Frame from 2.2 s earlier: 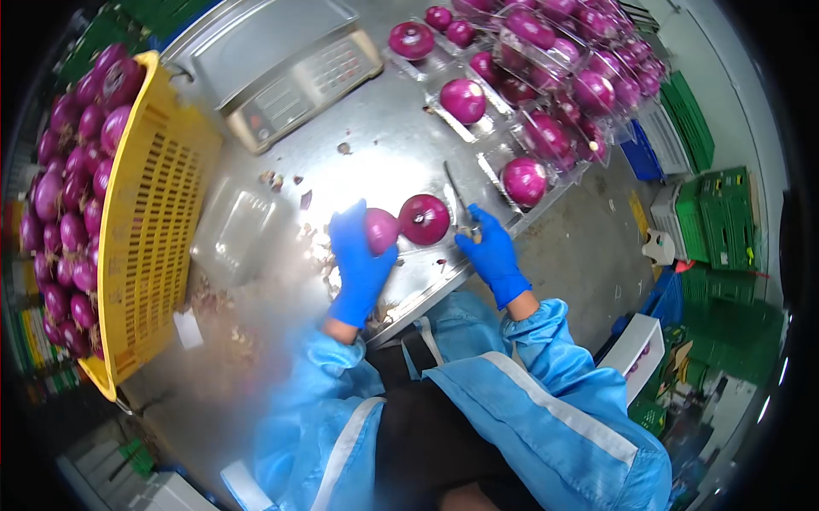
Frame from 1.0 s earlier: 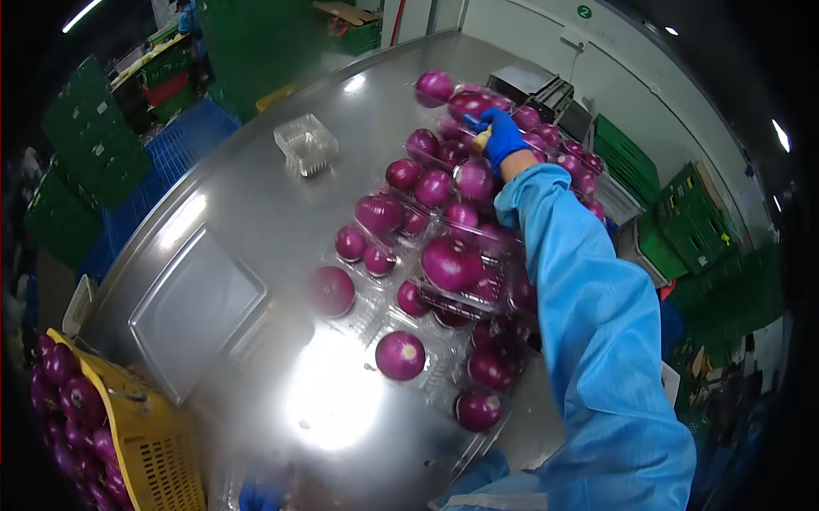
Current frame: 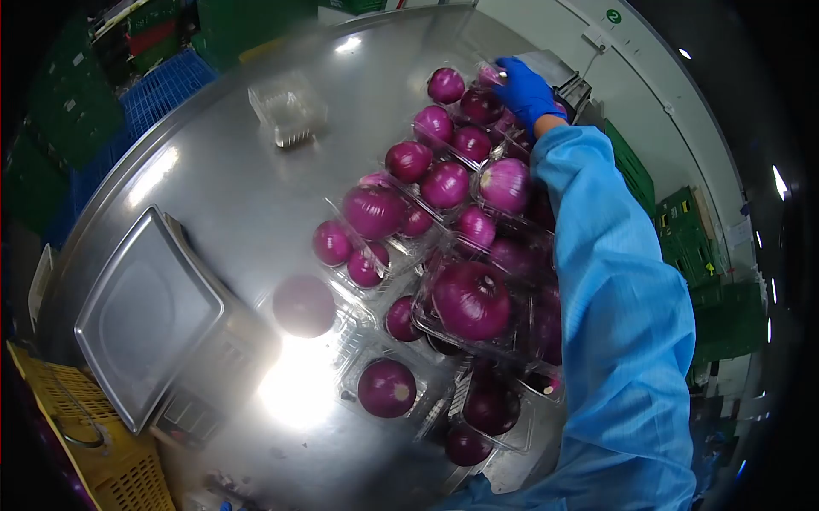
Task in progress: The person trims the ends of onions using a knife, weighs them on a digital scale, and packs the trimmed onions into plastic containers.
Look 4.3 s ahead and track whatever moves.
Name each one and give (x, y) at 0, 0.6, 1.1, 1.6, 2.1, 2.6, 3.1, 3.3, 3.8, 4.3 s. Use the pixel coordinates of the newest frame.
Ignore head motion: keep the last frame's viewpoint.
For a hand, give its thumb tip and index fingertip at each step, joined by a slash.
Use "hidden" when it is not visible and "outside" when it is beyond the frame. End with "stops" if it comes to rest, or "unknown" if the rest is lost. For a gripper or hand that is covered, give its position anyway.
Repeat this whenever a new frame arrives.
curved knife: hidden hidden hidden hidden hidden outside (347, 499) (382, 480) (354, 509) outside
clear plastic tray: hidden hidden hidden hidden outside outside (331, 503) (361, 487) (333, 496) (333, 496)
left hand: outside/(230, 510) outside/(235, 506) outside/(241, 504) outside outside outside outside unknown
right hand: (475, 90)/(482, 67) (468, 110)/(478, 85) (473, 104)/(488, 104) (496, 104)/(495, 96) (490, 122)/(476, 107) outside outside/(363, 506) (394, 497)/(398, 476) outside/(368, 505) outside

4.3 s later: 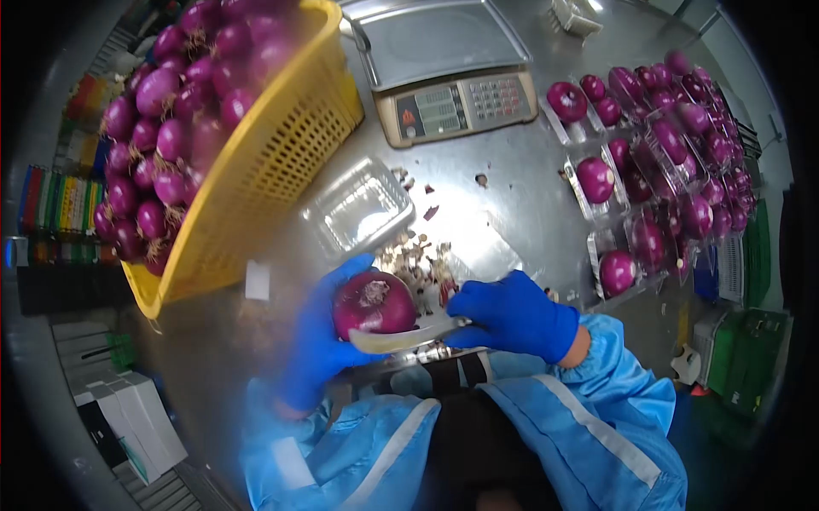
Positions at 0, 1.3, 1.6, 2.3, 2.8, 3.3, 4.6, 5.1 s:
curved knife: (416, 336) (390, 347) (381, 380) (399, 375) (393, 353) (412, 340) (601, 239) (437, 289)
dark red onion: (374, 307) (323, 372) (355, 378) (362, 391) (345, 392) (353, 390) (532, 273) (532, 273)
left hand: (393, 356)/(358, 259) (293, 371)/(324, 340) (347, 381)/(360, 351) (328, 376)/(382, 373) (307, 393)/(343, 362) (325, 408)/(336, 351) (439, 263)/(432, 223) (164, 82)/(128, 98)
right hand: (451, 341)/(462, 312) (409, 373)/(411, 342) (409, 388)/(412, 361) (410, 386)/(426, 368) (414, 368)/(426, 360) (427, 368)/(438, 352) (584, 262)/(600, 241) (448, 310)/(446, 285)

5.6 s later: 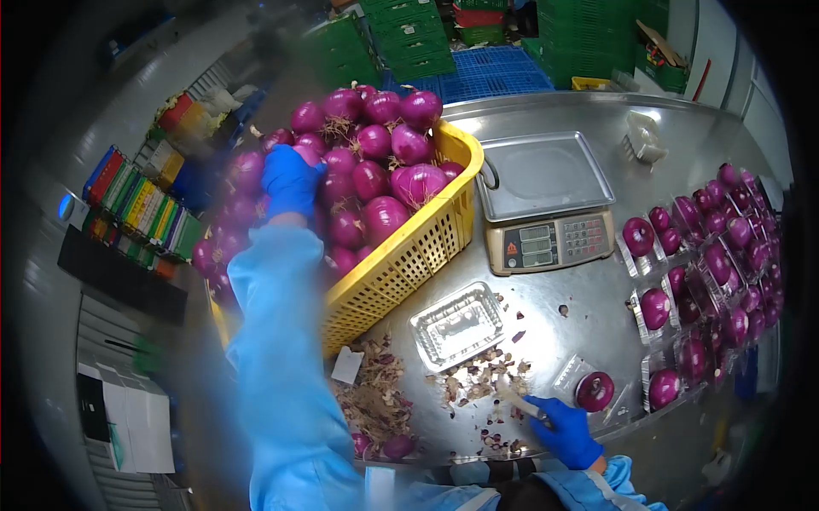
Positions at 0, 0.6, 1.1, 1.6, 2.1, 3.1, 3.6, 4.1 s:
curved knife: (527, 408) (519, 429) (502, 442) (467, 473) (482, 450) (510, 446) (596, 426) (602, 381)
light purple onion: (299, 162) (444, 407) (455, 468) (439, 452) (442, 461) (465, 466) (536, 408) (590, 381)
left hand: (324, 167)/(285, 151) (440, 428)/(429, 363) (453, 495)/(452, 431) (427, 452)/(435, 429) (408, 455)/(447, 442) (451, 474)/(454, 424) (534, 432)/(531, 375) (587, 396)/(596, 355)
right hand: (534, 423)/(533, 400) (525, 445)/(535, 425) (507, 455)/(512, 447) (490, 474)/(499, 456) (486, 466)/(497, 452) (489, 459)/(486, 437) (584, 429)/(597, 410) (586, 409)/(622, 376)

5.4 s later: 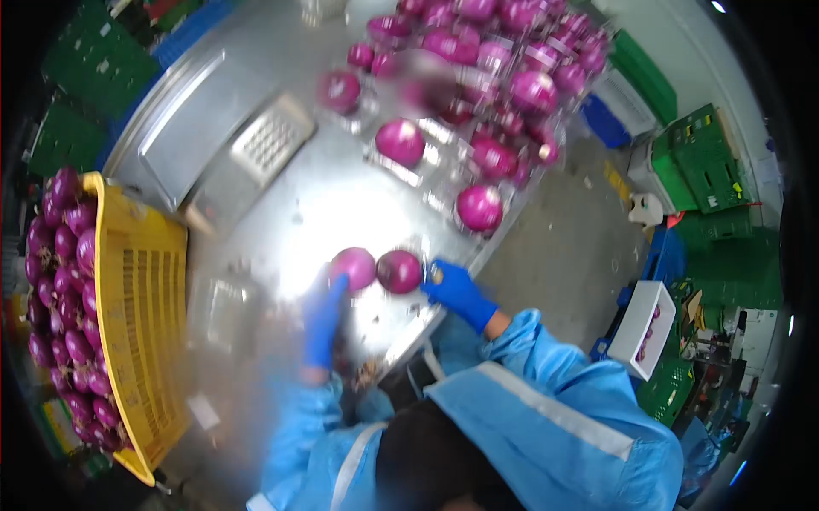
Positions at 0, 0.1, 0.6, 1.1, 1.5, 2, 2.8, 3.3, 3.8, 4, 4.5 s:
curved knife: (430, 266) (422, 259) (409, 141) (463, 75) hidden hidden (431, 201) (339, 317) (281, 297) (292, 262) (383, 261)
clear plastic tray: (379, 273) (378, 276) (331, 152) (387, 3) outside outside outside outside hidden hidden hidden
dark red onion: (399, 271) (397, 275) (357, 173) (376, 48) outside outside hidden hidden hidden hidden hidden
light purple onion: (352, 270) (350, 269) (295, 140) outside outside outside stops
clear plastic tray: hidden hidden hidden hidden hidden hidden hidden (219, 311) (210, 333) (273, 316) (364, 279)
left hand: (341, 278)/(325, 264) (339, 278)/(326, 263) (304, 198)/(286, 168) (325, 42)/(330, 31) outside outside (233, 223)/(218, 213) (239, 342)/(235, 331) (225, 364)/(223, 361) (270, 372)/(268, 364) (278, 335)/(250, 290)
right hand: (420, 286)/(427, 278) (417, 290)/(421, 283) (388, 190)/(393, 182) (445, 104)/(433, 100) (459, 202)/(441, 206) (460, 201)/(443, 204) (438, 237)/(427, 233) (350, 350)/(347, 342) (292, 335)/(291, 317) (299, 300)/(298, 269) (384, 269)/(378, 257)

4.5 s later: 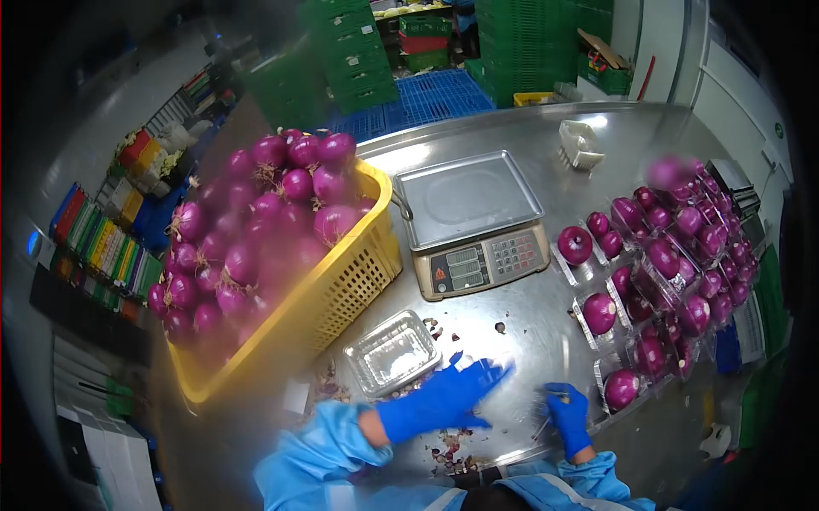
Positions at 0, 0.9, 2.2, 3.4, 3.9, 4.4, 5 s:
curved knife: (550, 393) (534, 380) (412, 474) (560, 403) (563, 414) (477, 434) (436, 459)
red onion: hidden (372, 295) (390, 470) (540, 401) stops
red onion: hidden hidden hidden (238, 265) (238, 265) (237, 256) (340, 438)
left hand: (485, 405)/(494, 366) (396, 324)/(371, 254) (352, 459)/(402, 455) (516, 431)/(519, 399) (379, 386)/(371, 358) (255, 277)/(237, 237) (334, 465)/(332, 400)
right hand: (548, 399)/(548, 388) (527, 404)/(529, 387) (431, 483)/(448, 464) (538, 415)/(554, 384) (553, 420)/(559, 395) (475, 449)/(476, 429) (449, 476)/(453, 453)

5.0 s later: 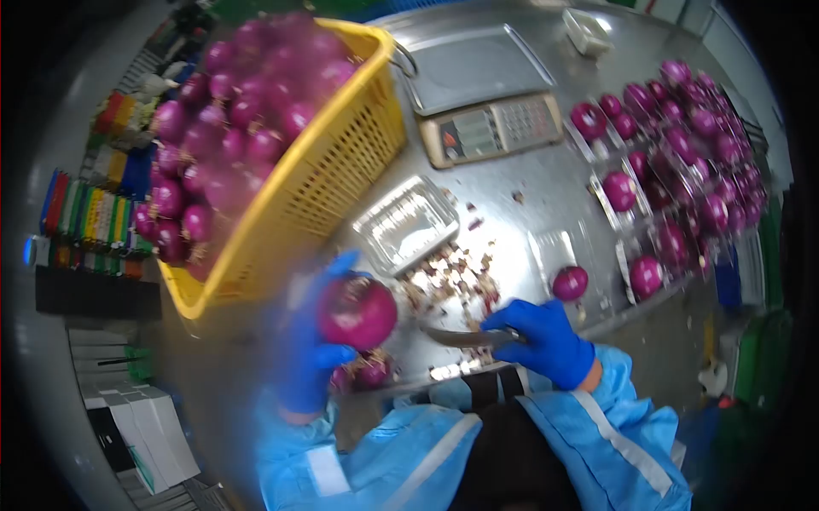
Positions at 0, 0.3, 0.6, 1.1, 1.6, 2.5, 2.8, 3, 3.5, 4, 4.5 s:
curved knife: (473, 337) (438, 368) (477, 341) (452, 384) (478, 341) (589, 304) (589, 288) (597, 297) (663, 269) (649, 283) (650, 282)
clear plastic tray: (561, 264) (561, 264) (561, 264) (561, 264) (561, 264) (561, 264) (563, 269) (566, 265) (640, 129) (672, 97) (683, 95)
red onion: (569, 282) (569, 282) (569, 282) (569, 282) (569, 282) (569, 282) (567, 284) (571, 281) (649, 143) (681, 105) (690, 101)
red onion: (357, 313) (426, 374) (413, 372) (415, 353) (429, 364) (571, 249) (566, 247) (572, 244) (645, 110) (671, 83) (679, 85)
left hand: (352, 351)/(343, 264) (417, 418)/(431, 330) (414, 414)/(406, 332) (393, 349)/(415, 328) (379, 357)/(438, 343) (565, 258)/(560, 226) (536, 280)/(532, 276) (534, 279)/(531, 279) (615, 123)/(617, 126) (652, 77)/(650, 81) (656, 96)/(653, 101)
right hand: (490, 358)/(492, 327) (468, 378)/(476, 348) (492, 359)/(499, 340) (481, 386)/(483, 356) (486, 353)/(492, 338) (581, 309)/(598, 294) (578, 303)/(588, 286) (587, 300)/(601, 273) (654, 267)/(663, 235) (643, 286)/(643, 260) (642, 279)/(640, 259)

